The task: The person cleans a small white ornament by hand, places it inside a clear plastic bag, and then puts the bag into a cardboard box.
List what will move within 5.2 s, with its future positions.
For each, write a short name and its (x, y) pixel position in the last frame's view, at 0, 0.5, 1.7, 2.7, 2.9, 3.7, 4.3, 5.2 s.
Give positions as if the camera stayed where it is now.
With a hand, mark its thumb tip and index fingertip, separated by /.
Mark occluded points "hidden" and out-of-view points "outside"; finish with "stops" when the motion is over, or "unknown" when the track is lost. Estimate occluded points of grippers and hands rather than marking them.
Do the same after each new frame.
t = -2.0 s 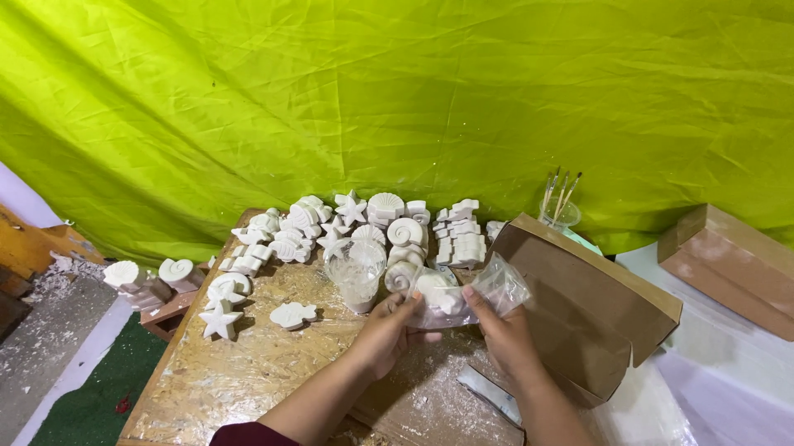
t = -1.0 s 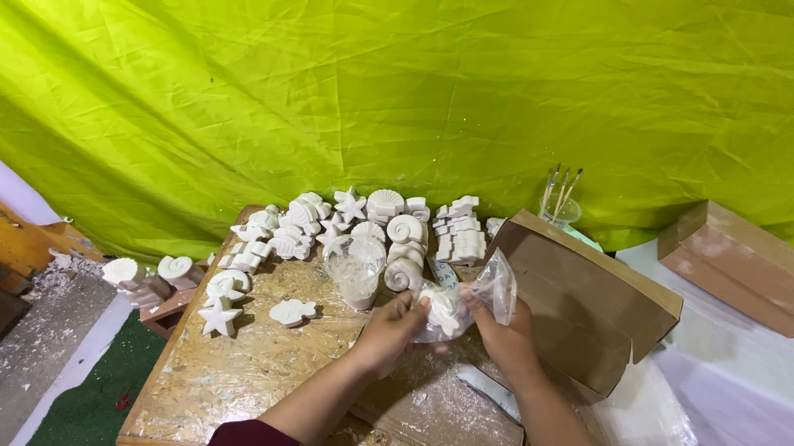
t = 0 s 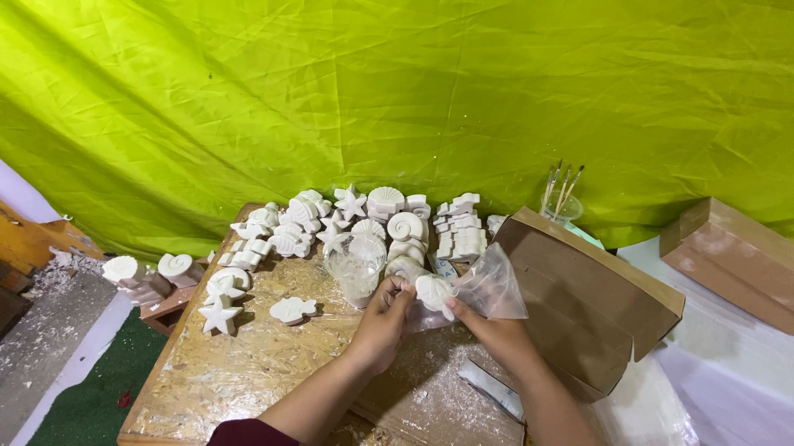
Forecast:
clear plastic bag: (474, 291) (475, 292) (482, 277) (482, 292) (475, 292) (457, 269) (474, 263) (451, 297)
white plaster fish ornament: (434, 294) (436, 294) (449, 288) (454, 315) (457, 323) (435, 298) (445, 291) (451, 329)
left hand: (411, 289)/(417, 287) (419, 299)/(417, 300) (429, 313)/(427, 314) (444, 331)/(436, 300) (449, 340)/(454, 317) (435, 314)/(420, 292) (436, 313)/(433, 316) (427, 306)/(434, 302)
right hand: (447, 301)/(467, 271) (454, 296)/(461, 289) (470, 289)/(487, 280) (518, 276)/(502, 262) (509, 278)/(495, 268) (446, 315)/(455, 288) (462, 300)/(472, 293) (477, 290)/(470, 291)

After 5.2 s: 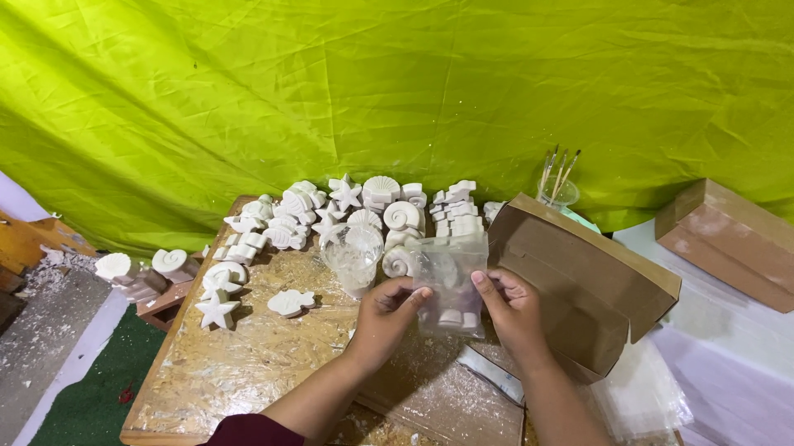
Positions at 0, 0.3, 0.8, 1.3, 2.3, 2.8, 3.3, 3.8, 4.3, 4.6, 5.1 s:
clear plastic bag: (449, 285) (448, 292) (444, 299) (439, 299) (449, 310) (453, 317) (456, 328) (454, 316) (446, 306) stops
white plaster fish ornament: (449, 317) (446, 318) (438, 319) (432, 318) hidden hidden hidden hidden hidden hidden hidden
brown cardboard box with hinged lid: (581, 285) (581, 285) (581, 285) (581, 285) (566, 278) (555, 285) (548, 301) stops
thin wooden paintbrush: (543, 175) (543, 175) (543, 175) (543, 175) (543, 175) (543, 175) (543, 175) (545, 176) (568, 174) (549, 275) (547, 309)
left hand: (425, 294)/(432, 290) (420, 293)/(424, 287) (406, 284)/(413, 282) (405, 280)/(410, 280) (420, 289)/(422, 293) (425, 296)/(426, 299) (432, 303)/(433, 306) (422, 297)/(423, 301) (416, 292)/(417, 293) (419, 297)/(415, 292) (422, 299)/(417, 292)
right hand: (474, 277)/(467, 278) (475, 286)/(478, 280) (484, 285)/(475, 281) (481, 285)/(478, 276) (545, 196)/(549, 193) (537, 233)/(563, 182) (542, 197)/(529, 174) (540, 197)/(540, 166) (586, 174)/(601, 169) (598, 275)/(627, 274) (580, 318)/(598, 331)

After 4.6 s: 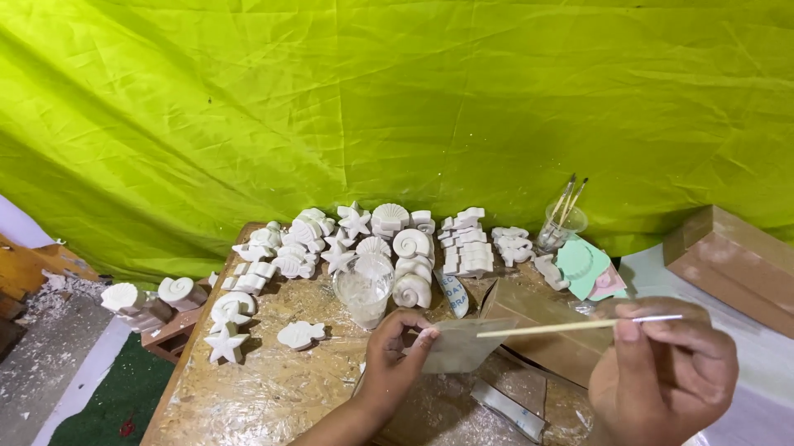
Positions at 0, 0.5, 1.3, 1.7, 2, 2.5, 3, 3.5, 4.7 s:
thin wooden paintbrush: (577, 326) (574, 357) (477, 346) hidden hidden hidden hidden hidden hidden
left hand: (436, 335)/(432, 330) (439, 338)/(434, 331) (442, 343)/(438, 339) (444, 346)/(441, 341) (445, 349)/(444, 345) (436, 340)/(434, 337) (435, 338)/(430, 338) (433, 336)/(429, 337) (429, 328)/(423, 330)
right hand: (625, 324)/(656, 325) (605, 364)/(626, 380) (488, 358)/(491, 345) (487, 355)/(484, 349) (485, 356)/(481, 360) (566, 277)/(557, 248) (579, 246)/(557, 221) (568, 245)/(552, 224) (580, 246)/(552, 248)

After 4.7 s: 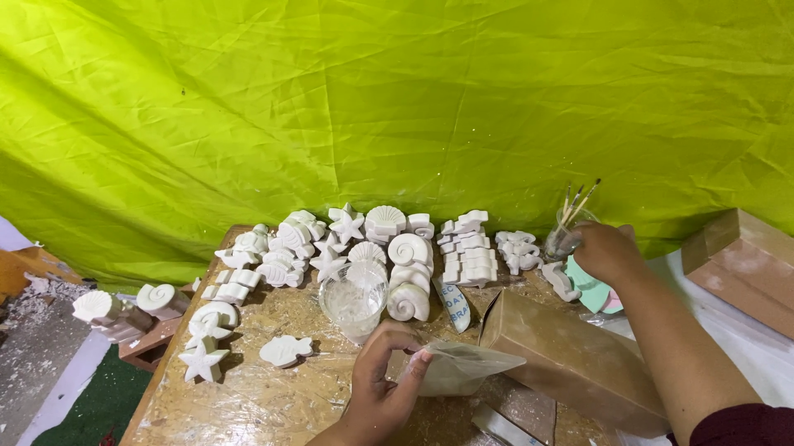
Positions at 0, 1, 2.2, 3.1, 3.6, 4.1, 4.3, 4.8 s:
clear plastic bag: (463, 368) (455, 366) (453, 367) outside outside outside outside outside
white plaster fish ornament: hidden (440, 389) hidden hidden (439, 426) (444, 432) stops
left hand: (426, 352)/(419, 354) (422, 346)/(417, 347) (420, 349)/(421, 346) outside outside outside outside outside
right hand: (592, 252)/(562, 254) (529, 353)/(528, 343) (478, 370)/(500, 316) outside outside outside outside outside

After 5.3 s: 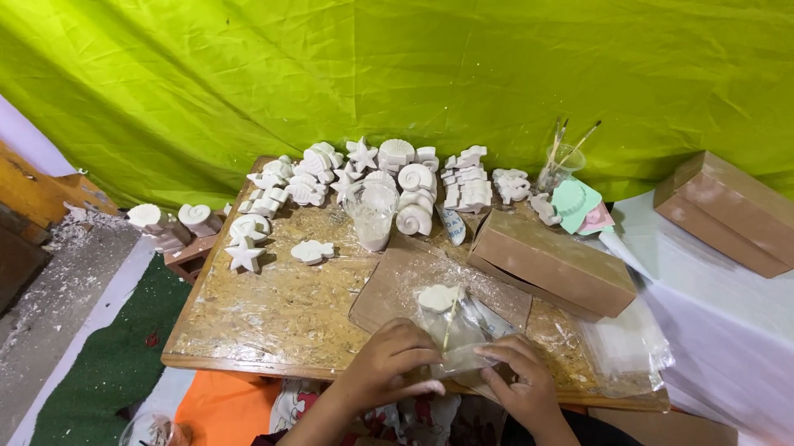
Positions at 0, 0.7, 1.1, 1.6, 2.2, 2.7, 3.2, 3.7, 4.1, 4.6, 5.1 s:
clear plastic bag: (453, 332) (457, 334) (457, 338) (465, 291) (452, 283) (493, 299) (480, 256) (541, 227) (440, 282) (425, 289) (422, 317)
white plaster fish ornament: (438, 297) (440, 300) (439, 300) (457, 297) (494, 320) (530, 279) (513, 234) (570, 295) (456, 330) (448, 337) (450, 325)
thin wooden paintbrush: (450, 320) (449, 318) (446, 318) (453, 304) (462, 287) (497, 284) (463, 273) (404, 267) stops
left hand: (448, 394)/(441, 360) (448, 375)/(445, 352) (432, 354)/(431, 346) (438, 284)/(443, 284) (415, 282)/(419, 283) (429, 316)/(417, 285) (430, 318)/(422, 288) (437, 323)/(446, 304) (423, 317)/(438, 315) (436, 330)/(427, 298) (426, 320)/(427, 324)
right hand: (480, 367)/(477, 351) (482, 368)/(478, 356) (491, 375)/(508, 322) (460, 343)/(515, 277) (503, 324)/(517, 301) (521, 297)/(534, 254) (496, 265)/(517, 203) (600, 294)/(615, 292) (464, 333)/(488, 331) (455, 341)/(460, 323) (462, 340)/(454, 327)

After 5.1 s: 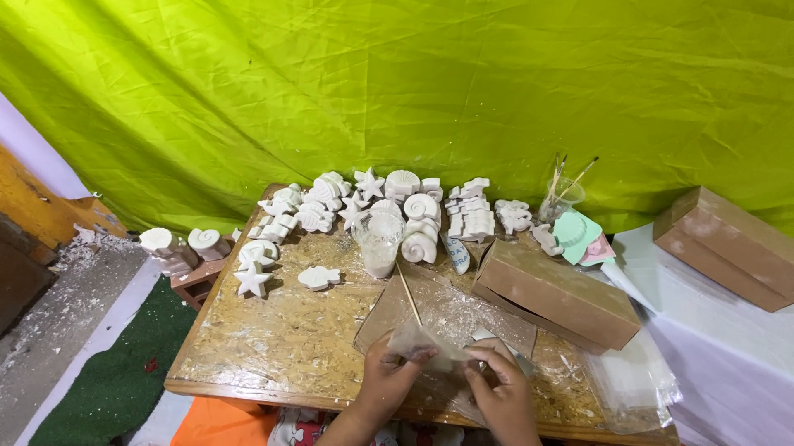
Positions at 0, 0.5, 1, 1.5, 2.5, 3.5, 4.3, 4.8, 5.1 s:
clear plastic bag: (428, 347) (445, 338) (464, 376) (472, 393) (466, 375) (460, 369) (448, 365) (450, 364) (446, 359)
white plaster fish ornament: (456, 356) (458, 344) (460, 333) (458, 344) (460, 348) (452, 353) (447, 364) (447, 361) (443, 355)
left hand: (433, 350)/(433, 354) (433, 344)/(434, 339) (441, 372)/(440, 361) (447, 403)/(454, 374) (455, 428)/(459, 374) (437, 374)/(432, 374) (424, 356)/(424, 342) (416, 358)/(422, 343) (417, 351)/(419, 343)
right hand: (468, 371)/(460, 358) (475, 349)/(470, 349) (457, 390)/(466, 366) (493, 413)/(483, 396) (484, 383)/(494, 347) (487, 392)/(477, 379) (446, 395)/(456, 364) (504, 381)/(492, 365) (434, 401)/(426, 365)

